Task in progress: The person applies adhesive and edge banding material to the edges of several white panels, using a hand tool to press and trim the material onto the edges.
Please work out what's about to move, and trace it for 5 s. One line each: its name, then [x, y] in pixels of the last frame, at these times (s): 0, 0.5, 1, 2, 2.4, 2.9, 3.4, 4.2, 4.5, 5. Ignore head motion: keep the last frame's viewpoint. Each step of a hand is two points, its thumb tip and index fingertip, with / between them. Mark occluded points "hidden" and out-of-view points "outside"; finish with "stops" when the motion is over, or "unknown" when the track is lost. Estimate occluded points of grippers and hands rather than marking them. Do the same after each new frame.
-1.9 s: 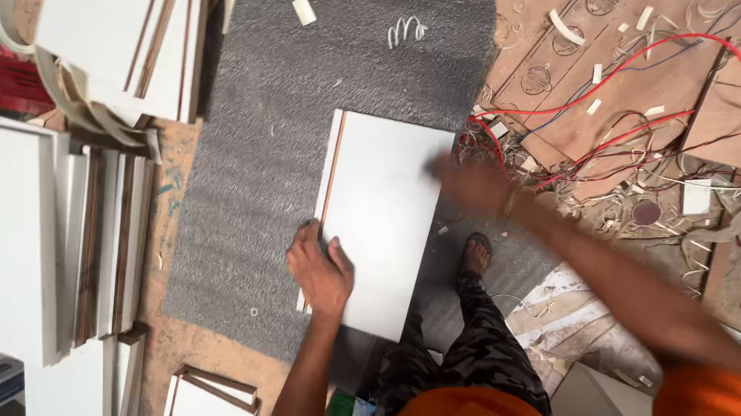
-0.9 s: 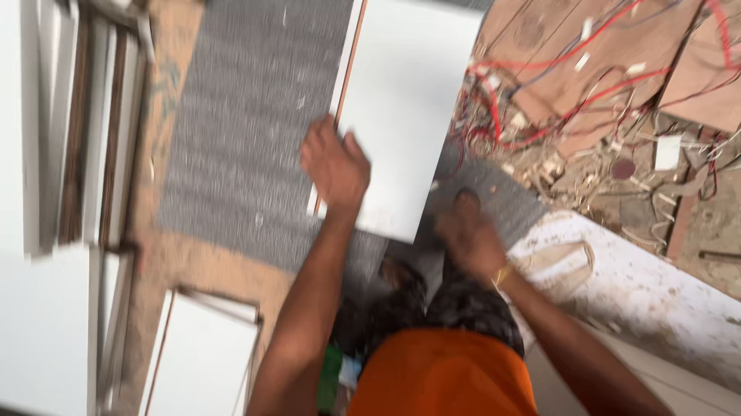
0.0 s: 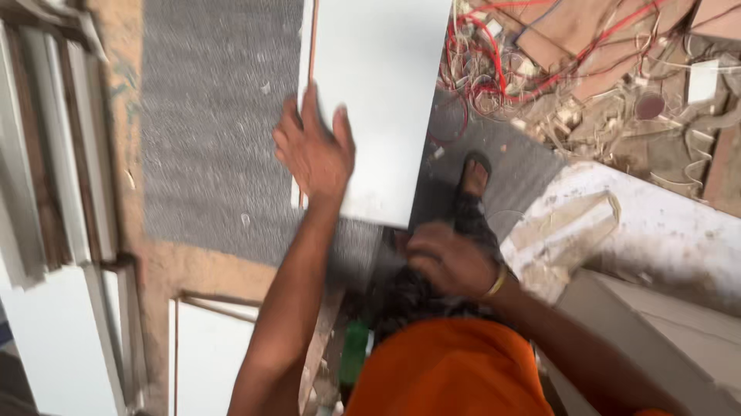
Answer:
white rectangular panel: [373, 98] [380, 116] [385, 108] [373, 88] [367, 69] [365, 126] [389, 350] [365, 122] [365, 128] [388, 84]
slotted metal plane blade: [434, 257] [489, 27] [438, 204] [441, 262] [460, 130] [442, 138] [531, 394] [423, 213] [500, 207] [418, 278]
left hand: [342, 123]/[312, 97] [345, 143]/[319, 115] [345, 140]/[319, 111] [340, 123]/[311, 97] [407, 232]/[389, 201] [329, 260]/[320, 241] [229, 371]/[300, 283] [320, 181]/[299, 117] [309, 147]/[279, 101] [363, 116]/[329, 75]
right hand: [409, 280]/[411, 267] [465, 64]/[448, 32] [421, 203]/[406, 198] [424, 266]/[411, 259] [446, 113]/[448, 108] [410, 129]/[419, 125] [501, 401]/outside [413, 209]/[408, 206] [491, 185]/[481, 183] [424, 249]/[425, 242]

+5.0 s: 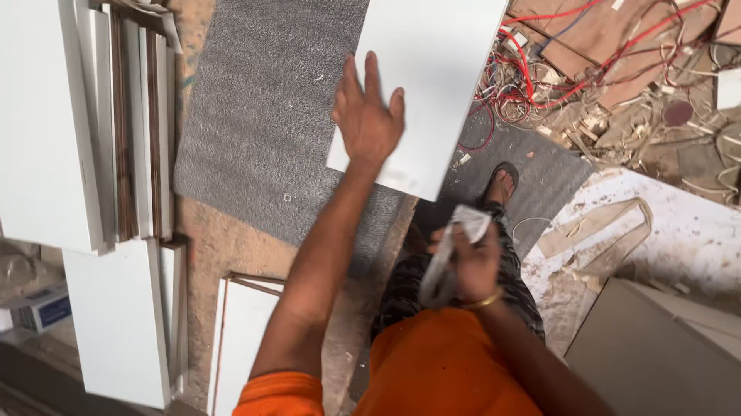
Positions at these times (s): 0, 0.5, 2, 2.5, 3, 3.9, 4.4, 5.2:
white rectangular panel: [423, 69] [426, 107] hidden hidden hidden [416, 68] [407, 84] outside
slotted metal plane blade: [452, 254] [416, 251] [454, 211] [432, 220] [465, 184] [497, 66] [544, 63] [603, 117]
left hand: [400, 94]/[371, 56] [432, 108]/[415, 64] unknown
right hand: [458, 224]/[459, 218] [429, 225]/[431, 220] [479, 193]/[487, 191] [455, 198]/[465, 198] [487, 168]/[490, 169] [525, 26]/[536, 30] [585, 50]/[573, 50] [611, 100]/[630, 85]

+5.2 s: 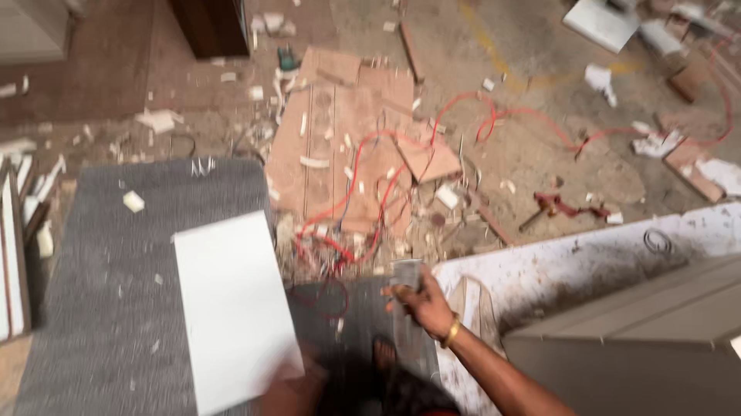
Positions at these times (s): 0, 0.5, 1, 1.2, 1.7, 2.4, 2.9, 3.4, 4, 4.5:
white rectangular panel: [235, 306] [268, 352] [264, 351] [264, 350] [264, 351] [261, 349] [270, 365] [275, 362] [269, 355] [280, 351]
slotted metal plane blade: [405, 303] [348, 404] [299, 218] [302, 264] [364, 371] outside [336, 373] [349, 363] [310, 259] outside
left hand: [266, 327]/[248, 312] [240, 385]/[214, 380] [232, 383]/[208, 380] [235, 392]/[209, 386] [237, 382]/[210, 375] [230, 386]/[205, 378] [238, 400]/[217, 387] [240, 402]/[222, 390] [238, 401]/[220, 389] [271, 406]/[253, 402]
right hand: [400, 292]/[403, 275] outside/[328, 407] [283, 220]/[272, 214] [293, 277]/[263, 277] [348, 380]/[336, 371] outside [325, 382]/[311, 377] [336, 370]/[323, 368] [300, 266]/[283, 264] outside

